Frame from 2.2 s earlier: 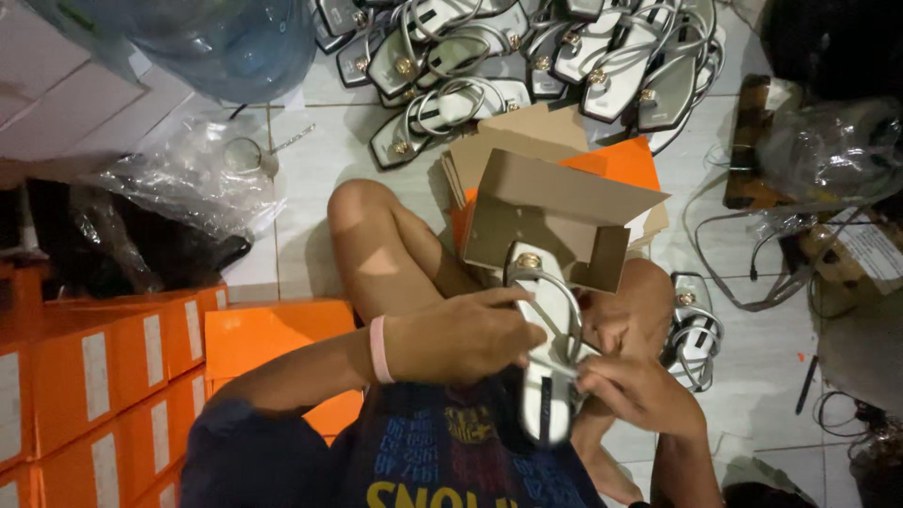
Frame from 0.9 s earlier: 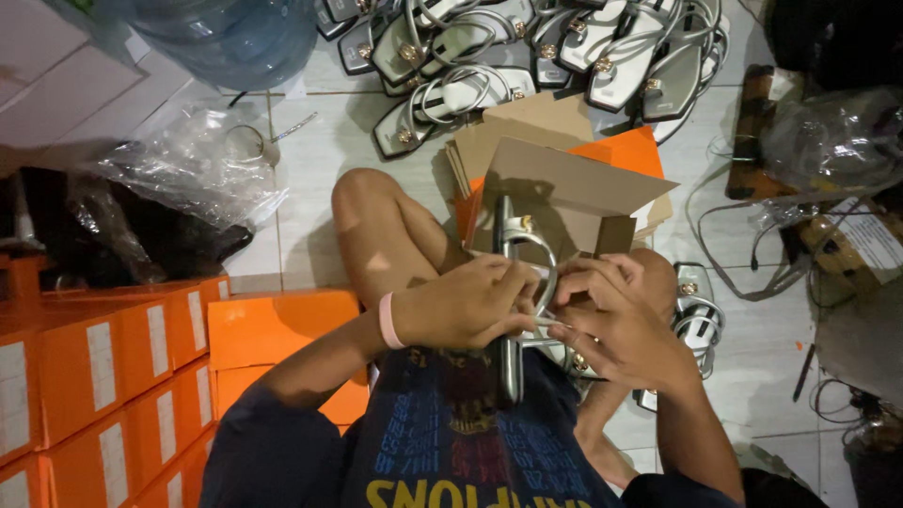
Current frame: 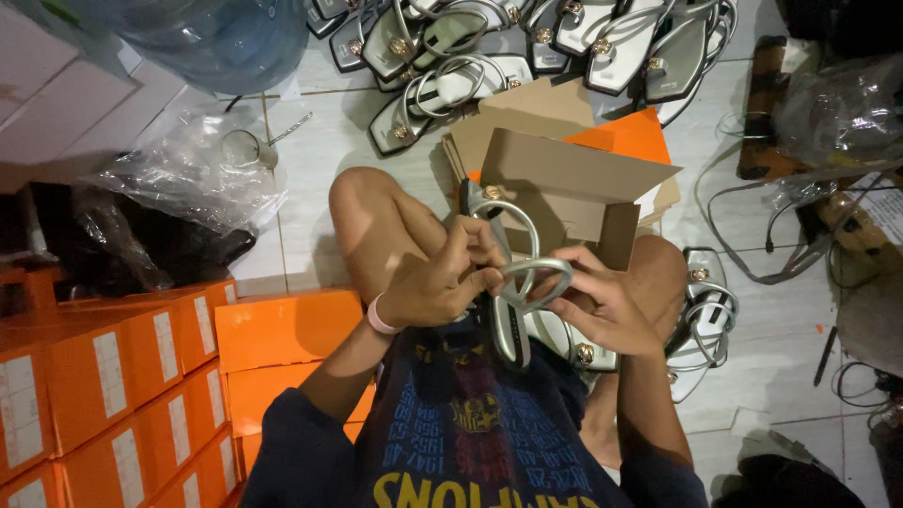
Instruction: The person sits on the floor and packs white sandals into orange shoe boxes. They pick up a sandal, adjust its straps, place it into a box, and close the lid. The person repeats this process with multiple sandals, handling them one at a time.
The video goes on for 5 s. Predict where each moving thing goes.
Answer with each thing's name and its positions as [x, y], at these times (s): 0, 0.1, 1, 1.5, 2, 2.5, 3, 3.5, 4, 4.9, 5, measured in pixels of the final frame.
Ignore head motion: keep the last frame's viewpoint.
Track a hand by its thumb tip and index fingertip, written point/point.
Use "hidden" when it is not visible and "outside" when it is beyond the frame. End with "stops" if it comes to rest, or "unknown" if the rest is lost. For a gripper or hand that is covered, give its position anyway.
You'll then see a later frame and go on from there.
white sandal with silver straps and gold ornament: [501, 275] [502, 278] [513, 282] [502, 284] [498, 297] [500, 284] [497, 279] [490, 292] [497, 292] [513, 324] [508, 320]
left hand: [499, 275]/[490, 247] [500, 278]/[493, 248] [491, 277]/[475, 239] [495, 287]/[486, 246] [504, 302]/[493, 254] [512, 311]/[502, 275] [488, 327]/[484, 300] [514, 321]/[525, 273] [512, 323]/[537, 254] [524, 340]/[549, 301] [518, 339]/[539, 306]
right hand: [548, 310]/[540, 295] [546, 316]/[540, 303] [549, 322]/[543, 304] [539, 314]/[543, 268] [547, 302]/[522, 284] [522, 313]/[520, 296] [534, 337]/[531, 321] [534, 334]/[528, 316] [536, 332]/[524, 319] [528, 347]/[522, 337] [526, 348]/[520, 339]

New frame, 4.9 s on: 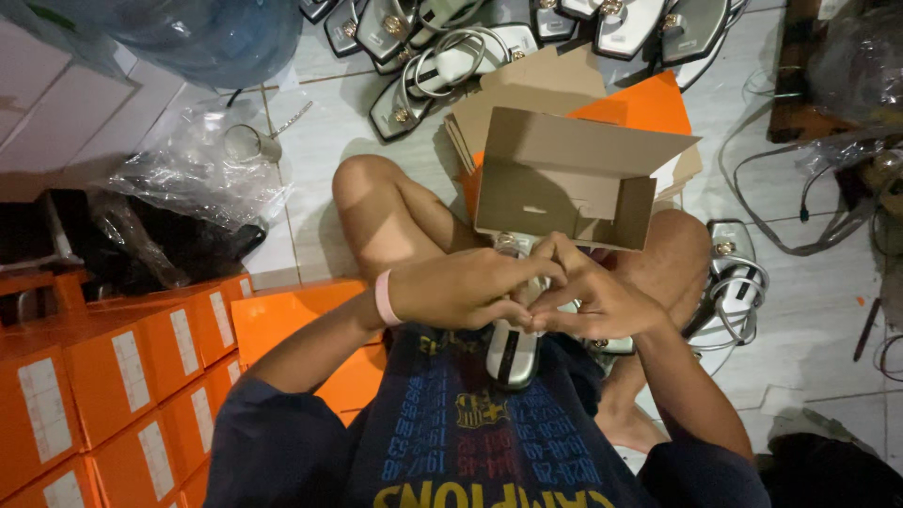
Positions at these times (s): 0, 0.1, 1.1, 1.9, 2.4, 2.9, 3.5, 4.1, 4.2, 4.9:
white sandal with silver straps and gold ornament: [519, 310] [515, 306] [529, 309] [534, 278] [523, 229] [523, 236] [517, 241] [516, 236] [517, 233] [522, 226]
left hand: [530, 327]/[555, 286] [523, 326]/[545, 291] [530, 317]/[564, 274] [524, 303]/[536, 283] [521, 297]/[518, 236] [525, 305]/[521, 249] [520, 301]/[510, 247] [513, 304]/[499, 244] [515, 302]/[501, 238] [507, 309]/[502, 244]
right hand: [537, 333]/[531, 323] [535, 334]/[529, 325] [540, 324]/[529, 310] [559, 286]/[550, 278] [577, 249]/[573, 231] [562, 242]/[556, 231] [574, 235]/[554, 218] [556, 257]/[564, 228] [560, 253]/[566, 231] [581, 237]/[580, 220]

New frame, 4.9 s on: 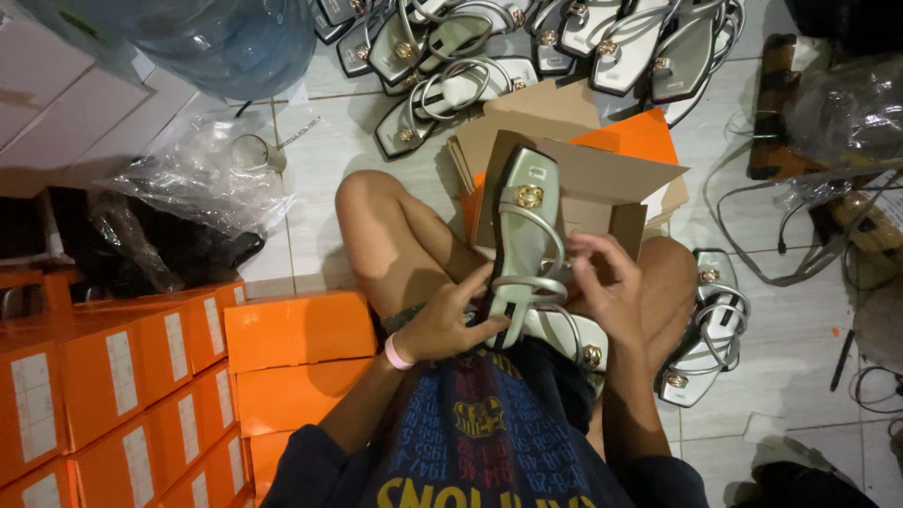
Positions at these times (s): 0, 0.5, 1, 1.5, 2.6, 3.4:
white sandal with silver straps and gold ornament: [522, 246] [525, 243] [545, 251] [561, 239] [550, 231] [550, 231]
white sandal with silver straps and gold ornament: [550, 332] [550, 332] [550, 332] [562, 331] [566, 277] [557, 286]
left hand: [504, 325]/[501, 262] [495, 315]/[491, 264] [514, 302]/[508, 265] [501, 348]/[509, 283] [546, 320]/[515, 280] [525, 269]/[535, 265]
right hand: [576, 259]/[576, 244] [561, 278]/[556, 258] [588, 294]/[593, 262] [591, 225]/[577, 211] [604, 288]/[585, 309] [603, 262]/[572, 259]

